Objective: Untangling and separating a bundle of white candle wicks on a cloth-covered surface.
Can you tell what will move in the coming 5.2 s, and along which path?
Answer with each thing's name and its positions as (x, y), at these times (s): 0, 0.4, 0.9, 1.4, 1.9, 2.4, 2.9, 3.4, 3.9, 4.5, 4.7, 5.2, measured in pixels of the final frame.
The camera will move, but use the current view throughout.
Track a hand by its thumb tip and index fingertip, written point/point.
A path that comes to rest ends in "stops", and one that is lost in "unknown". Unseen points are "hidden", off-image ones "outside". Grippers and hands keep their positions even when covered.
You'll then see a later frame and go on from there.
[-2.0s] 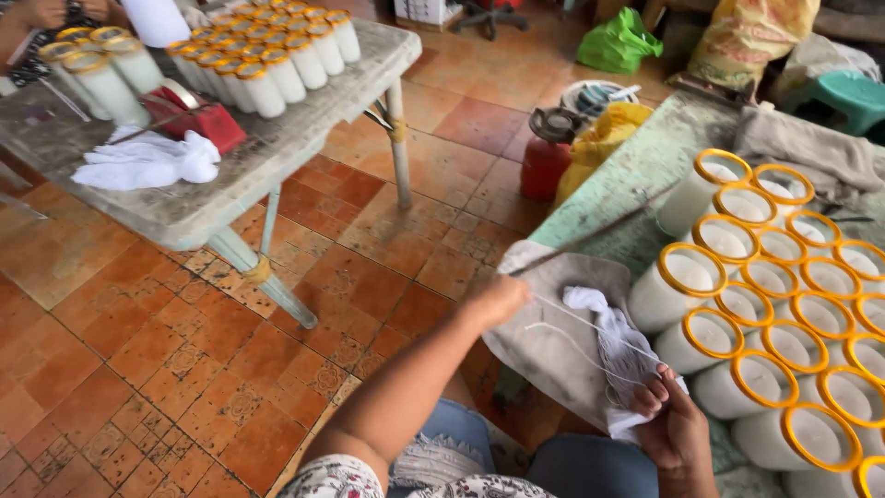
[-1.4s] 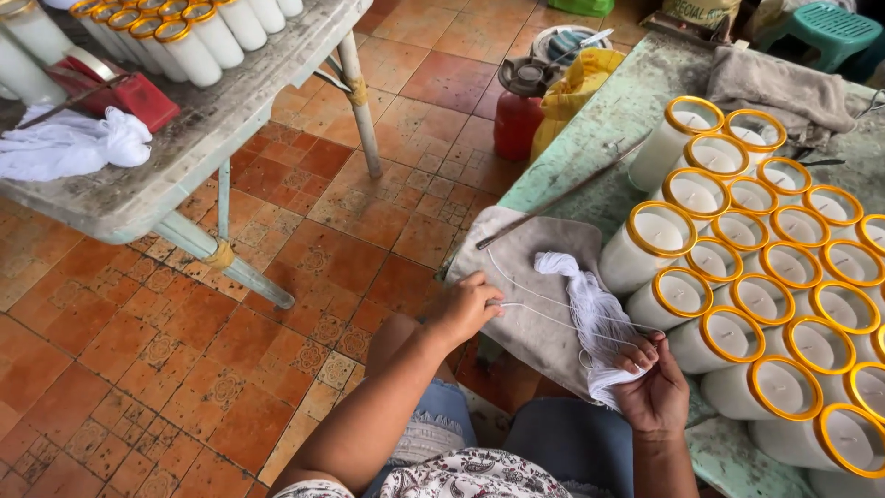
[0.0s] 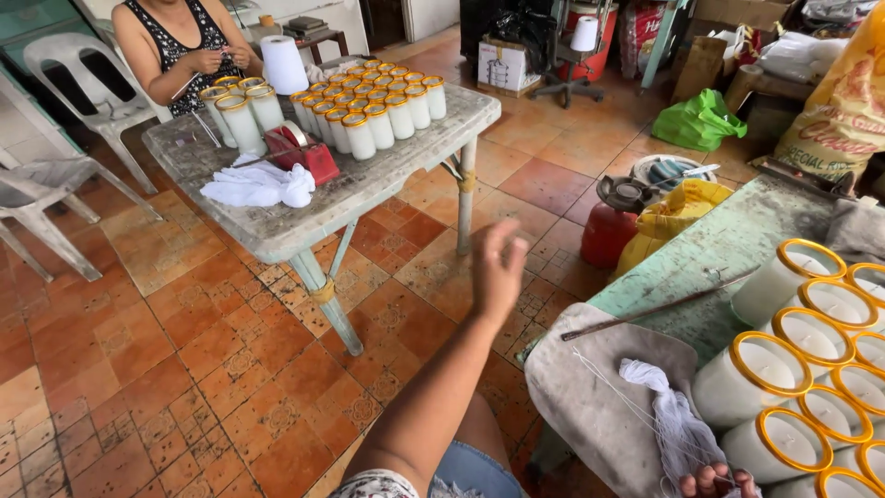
bundle of white candle wicks: (680, 429) (684, 424) (684, 417) (693, 442) (696, 442) (695, 442) (697, 442) (698, 444) (701, 452) (684, 404) (686, 411) (697, 437)
left hand: (518, 244)/(519, 241) (623, 320)/(608, 293) (703, 473)/(721, 447) (649, 422)/(658, 415) (558, 346)/(562, 347) (576, 372)/(577, 372) (574, 365)/(576, 369) (568, 360)/(570, 364) (573, 360)/(569, 358) (696, 446)/(712, 433) (690, 450)/(697, 439) (686, 495)/(692, 481)
right hand: (750, 476)/(743, 472) (732, 468)/(722, 466) (705, 469)/(714, 452) (738, 454)/(746, 468) (761, 489)/(759, 493) (771, 497)/outside outside/(763, 496) outside/(763, 497) outside (686, 442)/(691, 440) (694, 445)/(698, 449) (666, 462)/(647, 446)

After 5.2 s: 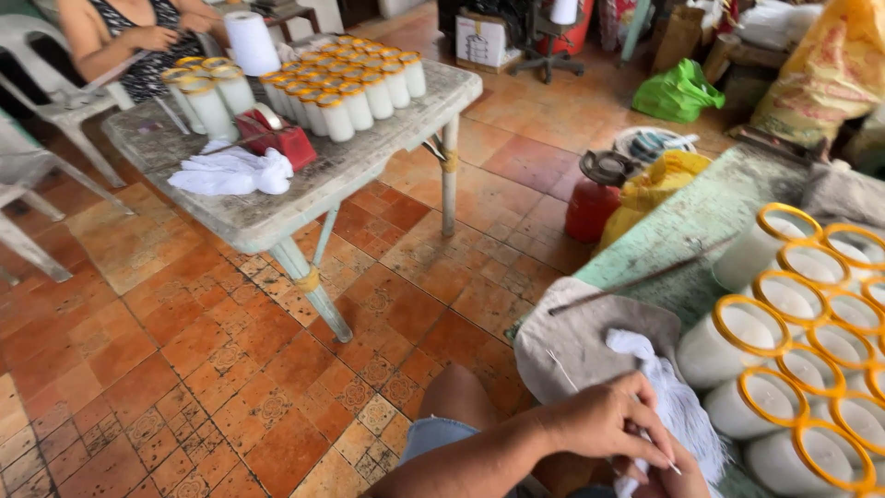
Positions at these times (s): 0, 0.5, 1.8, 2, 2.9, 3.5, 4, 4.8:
bundle of white candle wicks: (673, 401) (688, 388) (692, 390) (702, 416) (696, 409) (700, 414) (696, 410) (674, 398)
left hand: (663, 455)/(668, 442) (659, 397)/(660, 397) (674, 438)/(683, 426) (637, 390)/(645, 387) (627, 355)/(621, 348) (519, 243)/(515, 242) (622, 360)/(627, 350) (558, 322)/(558, 323)
right hand: (645, 427)/(627, 413) (668, 418)/(668, 420) (703, 462)/(701, 450) outside (632, 401)/(674, 364) (624, 398)/(642, 381) (609, 377)/(623, 349) (742, 434)/(735, 422)

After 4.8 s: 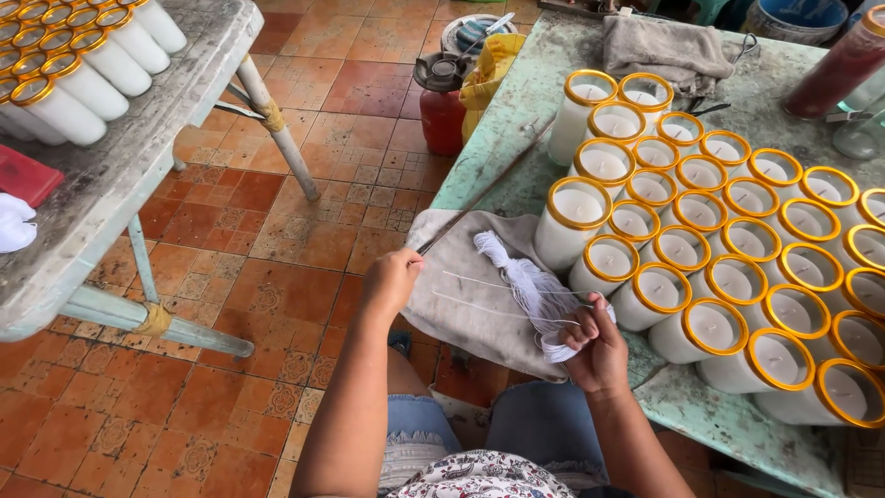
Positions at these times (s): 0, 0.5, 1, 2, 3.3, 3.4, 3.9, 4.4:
left hand: (423, 266)/(424, 266) (443, 278)/(446, 276) (433, 296)/(432, 294) (534, 325)/(545, 306) (513, 320)/(516, 316) (519, 328)/(519, 323) (522, 327)/(519, 328) (531, 338)/(532, 331)
right hand: (598, 302)/(590, 295) (605, 306)/(599, 294) (601, 307)/(595, 296) (526, 330)/(529, 327) (533, 326)/(530, 328) (537, 323)/(536, 325) (555, 322)/(550, 329) (523, 404)/(524, 398)

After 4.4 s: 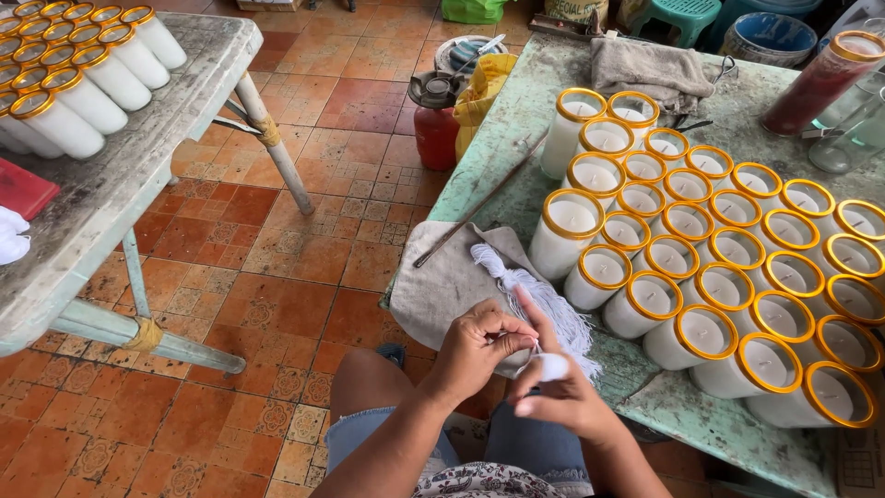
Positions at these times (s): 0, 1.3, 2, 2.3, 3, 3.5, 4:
left hand: (530, 340)/(531, 334) (278, 207)/(282, 208) (451, 257)/(459, 258) (405, 263)/(403, 259) (434, 292)/(433, 292) (408, 276)/(405, 278) (534, 318)/(539, 302)
right hand: (524, 403)/(525, 397) (508, 280)/(504, 270) (559, 305)/(551, 304) (587, 307)/(581, 305) (588, 310)/(583, 307) (602, 316)/(604, 320) (523, 320)/(521, 316)

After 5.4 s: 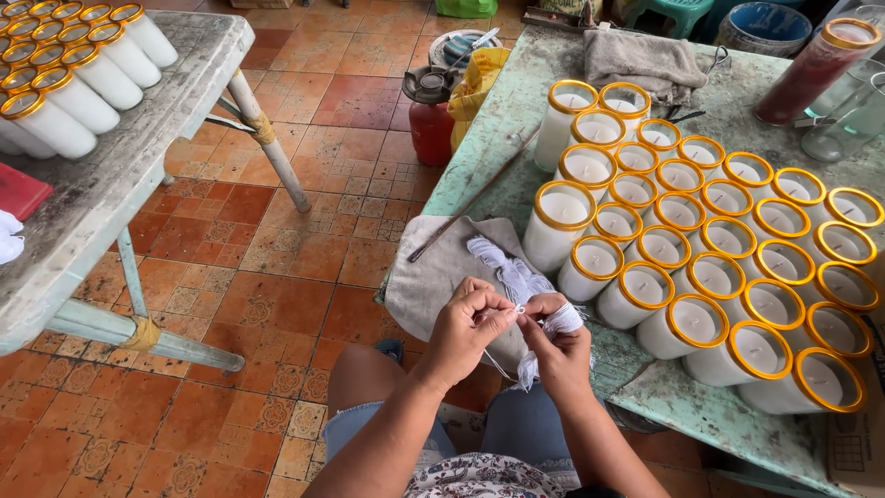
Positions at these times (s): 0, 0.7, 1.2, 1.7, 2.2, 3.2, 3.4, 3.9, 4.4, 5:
bundle of white candle wicks: (526, 286) (541, 292) (541, 300) (546, 288) (540, 287) (539, 299) stops
left hand: (513, 311)/(512, 310) (525, 319)/(523, 315) (478, 260)/(474, 254) (328, 174)/(328, 178) (493, 269)/(490, 268) (449, 272)/(447, 274) (460, 237)/(459, 239) (469, 245)/(470, 242) (428, 271)/(426, 271) (453, 283)/(451, 283)
right hand: (521, 313)/(524, 314) (505, 378)/(509, 374) (563, 285)/(567, 268) (508, 262)/(501, 252) (499, 302)/(495, 296) (602, 328)/(595, 328) (601, 327)/(594, 327) (599, 327)/(592, 327) (605, 327)/(600, 326) (605, 325)/(600, 324)

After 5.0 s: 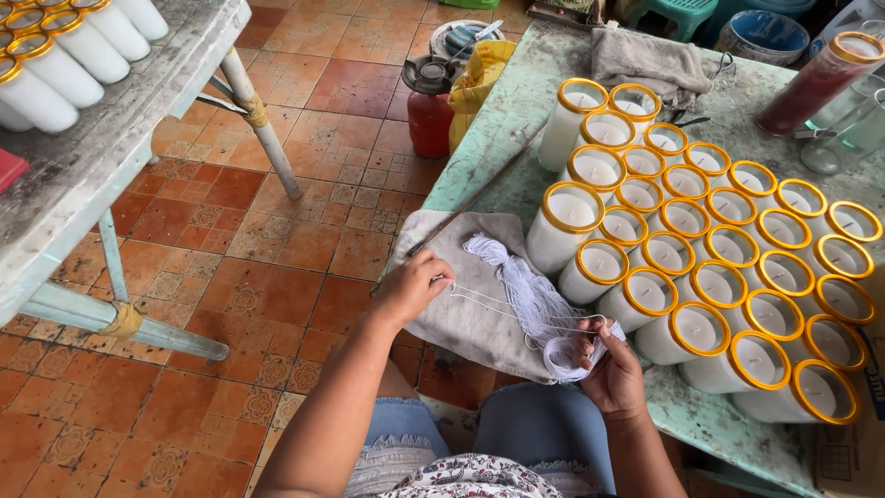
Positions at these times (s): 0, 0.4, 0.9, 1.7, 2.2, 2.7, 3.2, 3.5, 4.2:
left hand: (449, 283)/(447, 283) (444, 279)/(439, 277) (445, 281)/(444, 279) (539, 335)/(538, 328) (517, 308)/(518, 307) (527, 320)/(523, 317) (529, 314)/(527, 310) (498, 304)/(502, 297) (401, 202)/(399, 204)
right hand: (601, 332)/(596, 330) (618, 335)/(613, 337) (568, 323)/(567, 324) (522, 328)/(515, 334) (531, 314)/(528, 315) (537, 318)/(536, 319) (534, 358)/(536, 364) (679, 331)/(694, 330) (530, 271)/(512, 250)

